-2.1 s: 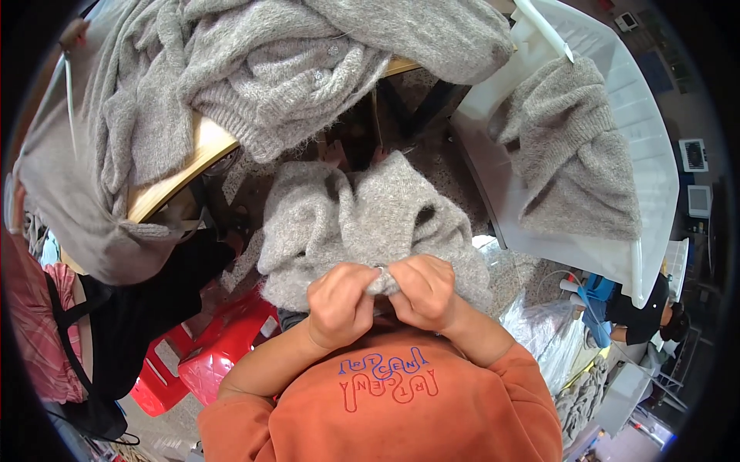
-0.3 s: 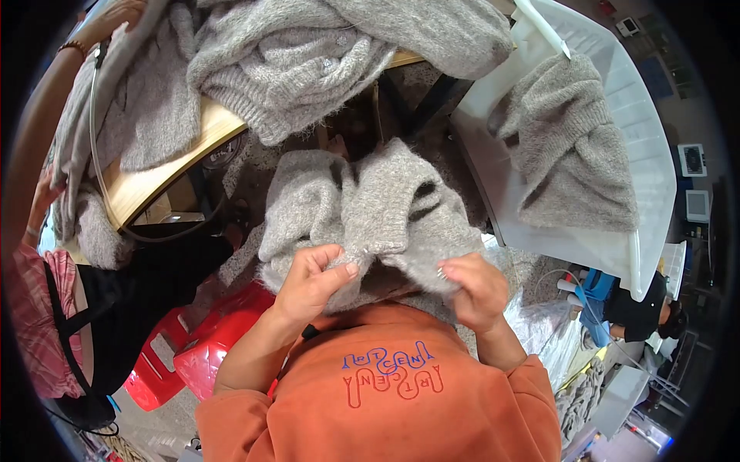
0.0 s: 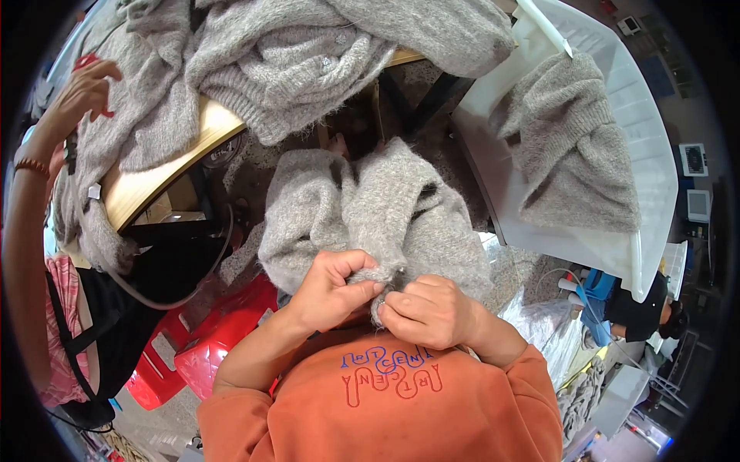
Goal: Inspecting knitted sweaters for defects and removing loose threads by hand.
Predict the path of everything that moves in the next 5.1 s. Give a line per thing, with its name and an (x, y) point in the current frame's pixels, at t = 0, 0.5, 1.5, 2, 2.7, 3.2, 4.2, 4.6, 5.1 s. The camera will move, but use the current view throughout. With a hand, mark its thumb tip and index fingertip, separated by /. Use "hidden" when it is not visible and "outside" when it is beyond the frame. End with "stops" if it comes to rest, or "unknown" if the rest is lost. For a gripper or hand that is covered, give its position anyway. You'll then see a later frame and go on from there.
left hand: (382, 283)/(381, 282) (381, 281)/(384, 282) (367, 278)/(370, 274) (361, 277)/(369, 273) (366, 274)/(365, 267) (367, 280)/(368, 273) (319, 238)/(324, 233) (309, 231)/(315, 225) (339, 248)/(339, 245)
right hand: (394, 319)/(390, 312) (394, 296)/(391, 295) (393, 276)/(383, 267) (391, 281)/(387, 271) (390, 268)/(382, 257) (380, 276)/(378, 270) (426, 282)/(425, 255) (450, 275)/(458, 247) (448, 280)/(437, 263)

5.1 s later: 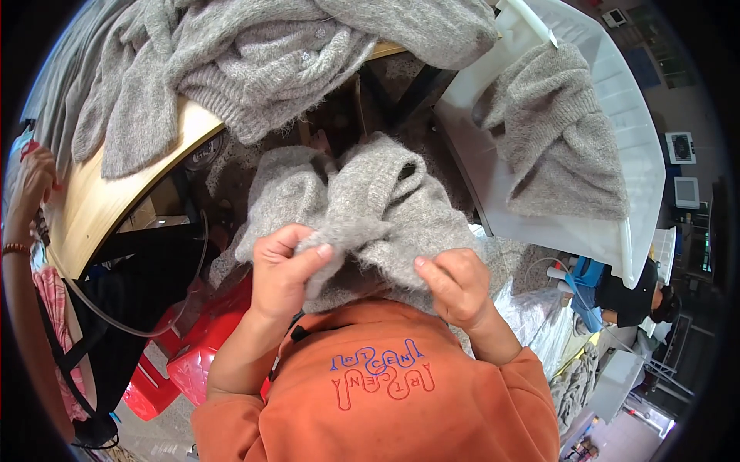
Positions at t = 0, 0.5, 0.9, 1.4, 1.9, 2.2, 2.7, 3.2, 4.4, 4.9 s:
left hand: (325, 246)/(324, 243) (371, 267)/(376, 265) (364, 269)/(369, 266) (366, 274)/(367, 276) (351, 273)/(354, 262) (352, 268)/(353, 267) (355, 268)/(357, 263) (349, 271)/(351, 260) (330, 251)/(331, 249) (306, 233)/(308, 233)
right hand: (437, 274)/(426, 258) (385, 287)/(386, 282) (382, 287)/(386, 281) (380, 291)/(378, 288) (378, 273)/(371, 266) (382, 270)/(372, 258) (380, 265)/(371, 252) (394, 260)/(378, 247) (413, 268)/(415, 244) (424, 270)/(430, 248)

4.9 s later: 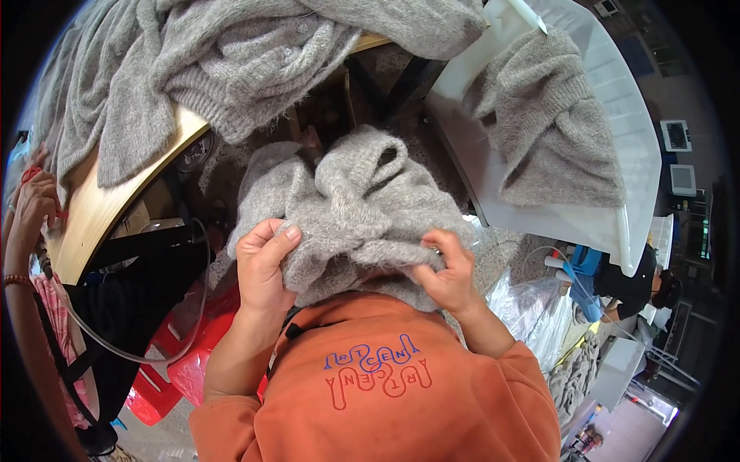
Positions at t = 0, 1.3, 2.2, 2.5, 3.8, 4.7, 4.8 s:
left hand: (293, 230)/(295, 231) (353, 256)/(348, 260) (348, 272)/(346, 262) (345, 268)/(344, 259) (340, 273)/(347, 267) (345, 287)/(351, 280) (352, 292)/(358, 285)
right hand: (415, 263)/(420, 240) (370, 299)/(364, 290) (365, 265)/(358, 258) (370, 263)/(357, 251) (364, 273)/(365, 260) (377, 276)/(377, 263) (380, 280)/(378, 267)

